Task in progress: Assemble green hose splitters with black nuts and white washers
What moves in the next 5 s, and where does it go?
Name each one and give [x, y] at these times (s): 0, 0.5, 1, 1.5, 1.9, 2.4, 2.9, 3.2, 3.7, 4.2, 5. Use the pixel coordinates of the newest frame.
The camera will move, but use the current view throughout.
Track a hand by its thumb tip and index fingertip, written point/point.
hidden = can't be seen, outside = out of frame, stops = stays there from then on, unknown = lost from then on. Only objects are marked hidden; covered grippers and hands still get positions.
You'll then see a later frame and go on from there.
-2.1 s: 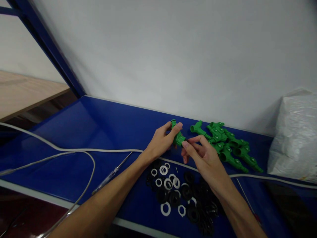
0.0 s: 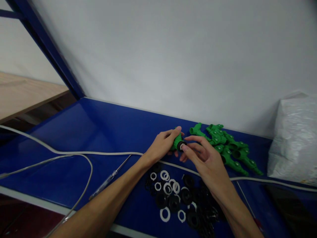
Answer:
green hose splitter: [177, 141] [177, 143] [188, 136] [183, 139] [183, 140] [183, 140] [182, 136] [182, 137] [181, 138] [181, 138] [183, 139]
black nut: [182, 145] [181, 146] [192, 139] [188, 141] [187, 143] [188, 144] [189, 139] stops
white washer: [182, 146] [182, 147] [193, 139] [189, 142] [189, 144] [188, 144] [189, 139] stops
left hand: [182, 127]/[186, 136] [183, 127]/[185, 137] [186, 134]/[188, 129] [188, 143]/[187, 129] [188, 145]/[188, 130] [188, 146]/[190, 130] [191, 139]/[189, 128] [192, 139]/[188, 128] [190, 139]/[188, 129] [188, 140]/[189, 131] [188, 134]/[191, 129]
right hand: [182, 146]/[184, 141] [181, 146]/[177, 139] [192, 139]/[190, 132] [189, 142]/[187, 135] [187, 144]/[188, 139] [187, 145]/[188, 141] [191, 142]/[188, 132] stops

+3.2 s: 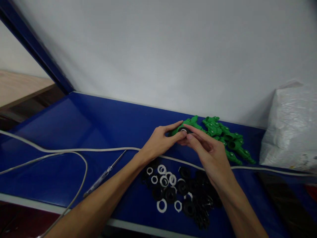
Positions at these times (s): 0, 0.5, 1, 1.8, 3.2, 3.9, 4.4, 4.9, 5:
green hose splitter: [177, 130] [177, 131] [177, 131] [179, 132] [182, 134] [179, 135] [182, 132] [184, 129] [184, 130]
black nut: [184, 132] [183, 132] [183, 132] [183, 133] [184, 139] [183, 138] [187, 134] [185, 135] [184, 135]
white washer: [184, 132] [183, 132] [183, 132] [184, 133] hidden [183, 138] [186, 134] [185, 136] [184, 136]
left hand: [187, 132]/[184, 121] [186, 132]/[184, 122] [184, 133]/[185, 124] [183, 127]/[187, 122] [186, 130]/[186, 123] [185, 127]/[187, 126] [185, 136]/[186, 123] [185, 137]/[192, 129] [185, 137]/[191, 128]
right hand: [187, 135]/[184, 126] [185, 136]/[183, 126] [185, 136]/[182, 126] [185, 135]/[183, 126] [182, 139]/[184, 136] [180, 143]/[182, 133] [185, 140]/[184, 127] [184, 140]/[182, 129] [184, 141]/[182, 129]

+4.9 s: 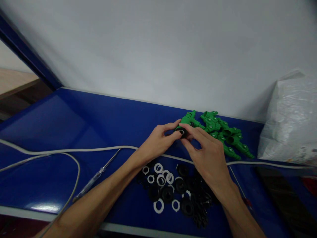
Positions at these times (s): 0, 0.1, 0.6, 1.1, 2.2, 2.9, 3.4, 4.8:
green hose splitter: [181, 126] [181, 126] [179, 126] [180, 126] [173, 125] [176, 127] [177, 128] [179, 128]
black nut: [182, 132] [181, 132] [182, 129] [184, 129] [178, 131] [178, 135] [176, 138] [182, 132]
left hand: [182, 133]/[189, 125] [182, 133]/[188, 124] [186, 131]/[187, 123] [186, 128]/[188, 119] [175, 116]/[182, 119] [180, 120]/[183, 126] [180, 123]/[184, 128] [187, 131]/[190, 132]
right hand: [181, 137]/[179, 126] [181, 137]/[179, 126] [181, 136]/[180, 123] [182, 136]/[181, 123] [181, 132]/[177, 123] [177, 137]/[176, 128] [176, 140]/[177, 134] [182, 135]/[179, 124]

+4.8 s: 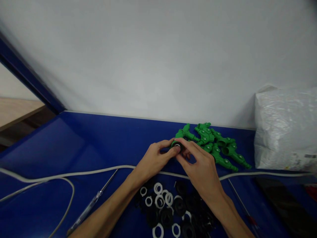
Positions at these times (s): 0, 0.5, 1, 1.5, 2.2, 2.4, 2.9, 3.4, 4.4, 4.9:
green hose splitter: [175, 143] [174, 143] [173, 140] [173, 142] [171, 149] [168, 148] [115, 124] stops
black nut: [177, 147] [176, 146] [185, 146] hidden hidden hidden [118, 127] stops
white washer: [177, 147] hidden hidden hidden hidden hidden hidden [118, 128] stops
green hose splitter: hidden hidden hidden hidden hidden hidden [198, 155] [197, 147] [169, 147] [160, 141]
left hand: [180, 147]/[184, 147] [178, 145]/[185, 148] [162, 131]/[170, 131] [169, 133]/[174, 138] [156, 129]/[159, 132] [159, 131]/[165, 139] [170, 143]/[171, 145] [168, 135]/[169, 153] [178, 142]/[180, 146] [158, 125]/[168, 132]
right hand: [177, 151]/[172, 140] [177, 151]/[173, 140] [175, 150]/[183, 142] [182, 139]/[182, 153] [170, 155]/[176, 151] [164, 156]/[167, 146] [185, 139]/[184, 142] [190, 149]/[195, 144] [171, 159]/[171, 145] [172, 169]/[175, 174]

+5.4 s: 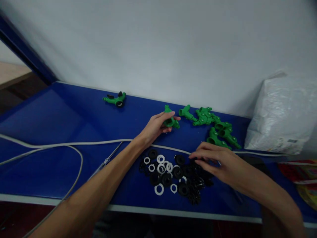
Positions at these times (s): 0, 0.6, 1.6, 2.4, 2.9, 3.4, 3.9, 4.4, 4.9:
green hose splitter: [170, 120] [172, 119] [172, 124] [172, 127] [171, 126] [173, 125] [173, 120] [172, 121] [168, 117]
small black valve handle: hidden [193, 142] [184, 121] [182, 118] [181, 122] [183, 120] [181, 121] hidden hidden
left hand: [177, 112]/[177, 116] [170, 105]/[180, 116] [172, 109]/[180, 115] [177, 112]/[180, 117] [172, 110]/[182, 121] [174, 111]/[182, 119] [179, 112]/[180, 124] [186, 121]/[181, 120] [178, 118]/[174, 114]
right hand: [196, 160]/[187, 160] [191, 146]/[188, 144] [186, 121]/[182, 119] [187, 123]/[180, 118] [187, 124]/[179, 121] [186, 123]/[181, 122] [186, 125]/[178, 121] [186, 124]/[178, 120] [180, 153]/[174, 151]

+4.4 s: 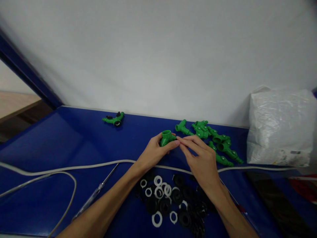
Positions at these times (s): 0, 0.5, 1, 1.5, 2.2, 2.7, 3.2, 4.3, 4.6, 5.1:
small black valve handle: hidden hidden hidden hidden [177, 143] hidden hidden [172, 148] hidden hidden
small silver screw: [173, 177] [173, 177] hidden hidden [178, 147] hidden hidden hidden hidden hidden
left hand: [181, 139]/[177, 136] [173, 136]/[170, 131] [175, 139]/[173, 134] [176, 140]/[173, 133] [177, 141]/[176, 133] [178, 144]/[176, 134] [177, 143]/[175, 134] [176, 142]/[176, 139] [180, 147]/[178, 141] [179, 144]/[176, 139]
right hand: [180, 142]/[173, 138] [178, 173]/[171, 171] [176, 174]/[172, 177] [177, 178]/[170, 173] [178, 145]/[180, 147] [175, 145]/[179, 147] [172, 145]/[179, 147] [173, 145]/[173, 139] [174, 147]/[173, 138] unknown

